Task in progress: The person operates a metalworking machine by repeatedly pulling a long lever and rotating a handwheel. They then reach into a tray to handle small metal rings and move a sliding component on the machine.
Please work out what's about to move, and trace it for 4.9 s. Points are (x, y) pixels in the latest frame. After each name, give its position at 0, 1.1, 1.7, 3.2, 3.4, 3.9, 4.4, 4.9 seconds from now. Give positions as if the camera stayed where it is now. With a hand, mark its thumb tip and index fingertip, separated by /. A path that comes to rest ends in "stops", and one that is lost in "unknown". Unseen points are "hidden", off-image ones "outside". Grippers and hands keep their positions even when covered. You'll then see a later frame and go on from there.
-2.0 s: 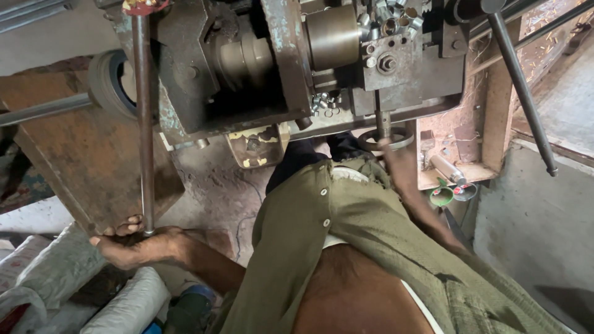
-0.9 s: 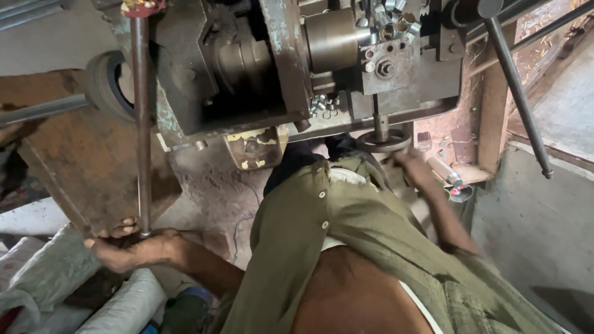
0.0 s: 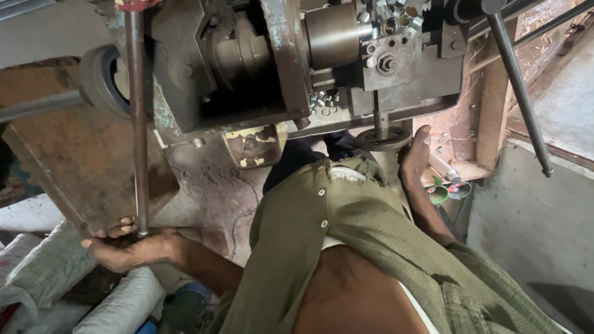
long steel lever with red cloth: (139, 121) (150, 122) (139, 118) (144, 118) (142, 116) (152, 118) (138, 121) (138, 121)
left hand: (87, 248)/(111, 233) (126, 232)/(113, 236) (85, 244)/(109, 230) (90, 246)/(107, 229) (91, 244)/(103, 228) (119, 242)/(115, 229) (86, 247)/(117, 237) (86, 245)/(116, 236)
right hand: (427, 129)/(404, 152) (379, 148)/(376, 140) (369, 149)/(369, 145) (355, 142)/(361, 142) (389, 147)/(385, 148) (372, 145)/(373, 138) (367, 148)/(373, 141) (423, 128)/(401, 149)

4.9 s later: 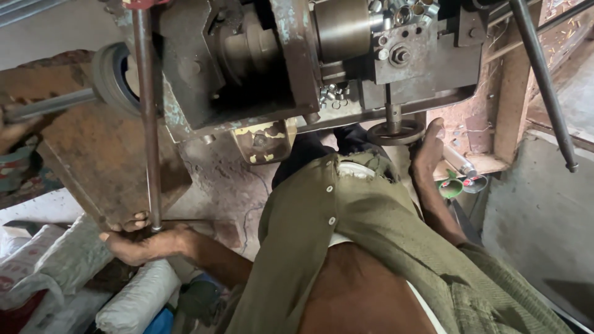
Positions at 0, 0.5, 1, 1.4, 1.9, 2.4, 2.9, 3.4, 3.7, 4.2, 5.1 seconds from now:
left hand: (103, 239)/(131, 231) (106, 239)/(134, 230) (107, 244)/(126, 231) (128, 233)/(135, 223) (102, 236)/(130, 225) (103, 237)/(128, 222) (105, 235)/(128, 222) (100, 229)/(119, 219) (103, 233)/(123, 222) (101, 236)/(122, 218) (98, 235)/(122, 223)
right hand: (440, 120)/(416, 142) (432, 120)/(410, 141) (402, 158)/(398, 164) (394, 136)/(397, 134) (385, 136)/(384, 139) (445, 119)/(416, 138) (447, 113)/(415, 126) (386, 135)/(385, 133) (380, 149)/(379, 147) (386, 147)/(386, 146) (444, 118)/(414, 138)

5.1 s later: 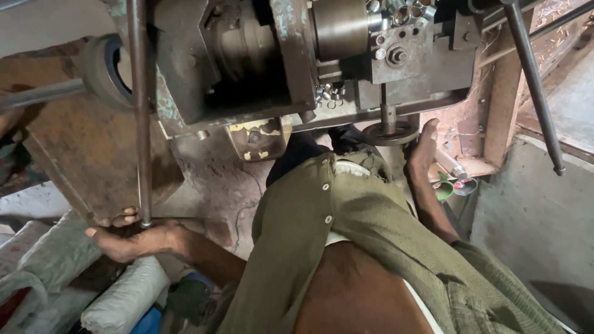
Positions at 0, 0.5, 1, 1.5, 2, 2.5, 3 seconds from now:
long steel lever with red cloth: (142, 111) (141, 109) (141, 110) (159, 115) (223, 87) (309, 63) (345, 53)
metal handwheel: (390, 133) (390, 130) (389, 131) (388, 133) (409, 154) hidden hidden
left hand: (88, 234)/(113, 222) (91, 236)/(120, 223) (91, 233)/(115, 220) (152, 217)/(127, 228) (165, 152)/(179, 148) (273, 73)/(280, 74) (325, 73)/(321, 60)
right hand: (437, 121)/(408, 140) (437, 119)/(404, 132) (402, 147)/(397, 149) (388, 139)/(385, 132) (402, 169)/(398, 164) (393, 156)/(390, 150) (386, 146)/(384, 142)

